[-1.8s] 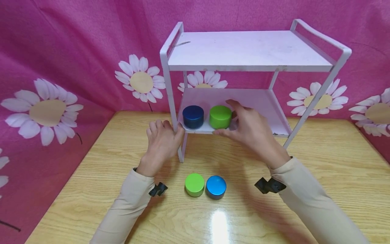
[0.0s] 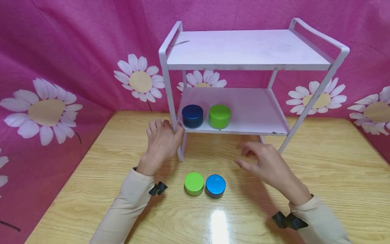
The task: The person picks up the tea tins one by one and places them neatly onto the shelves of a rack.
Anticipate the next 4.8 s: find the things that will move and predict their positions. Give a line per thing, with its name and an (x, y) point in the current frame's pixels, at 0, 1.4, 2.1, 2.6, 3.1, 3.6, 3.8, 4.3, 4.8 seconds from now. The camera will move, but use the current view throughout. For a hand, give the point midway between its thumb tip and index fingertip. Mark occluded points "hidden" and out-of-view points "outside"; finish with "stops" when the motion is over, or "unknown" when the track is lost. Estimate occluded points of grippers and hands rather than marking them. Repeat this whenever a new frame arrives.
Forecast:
blue round tea tin: (215, 186) (215, 186) (215, 186) (218, 181) (232, 164) (238, 154) (239, 152) (240, 149) (238, 146)
right hand: (238, 155) (216, 174) (216, 183) (218, 180) (230, 162) (235, 152) (236, 150) (236, 147) (235, 145)

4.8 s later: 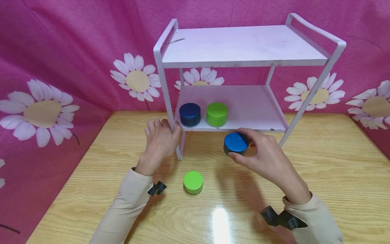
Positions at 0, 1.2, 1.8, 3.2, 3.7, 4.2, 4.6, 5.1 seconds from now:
blue round tea tin: (236, 144) (246, 129) (249, 122) (244, 115) stops
right hand: (232, 143) (242, 126) (245, 121) (245, 111) (246, 112) (246, 112) (248, 115) (230, 130)

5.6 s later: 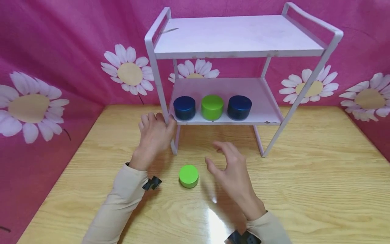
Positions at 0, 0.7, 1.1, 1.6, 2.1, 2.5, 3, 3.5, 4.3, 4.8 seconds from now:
green round tea tin: (188, 176) (188, 176) (188, 176) (190, 176) (192, 173) (197, 165) (203, 156) (211, 149) (224, 140) (240, 134)
right hand: (211, 151) (191, 172) (190, 173) (192, 173) (194, 169) (198, 162) (205, 155) (213, 148) (223, 139) (238, 133)

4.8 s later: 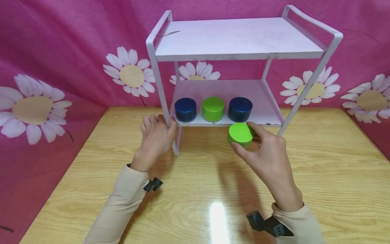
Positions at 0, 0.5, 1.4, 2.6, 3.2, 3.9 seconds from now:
green round tea tin: (241, 135) (255, 130) (268, 119) (266, 111) stops
right hand: (239, 134) (252, 129) (267, 117) stops

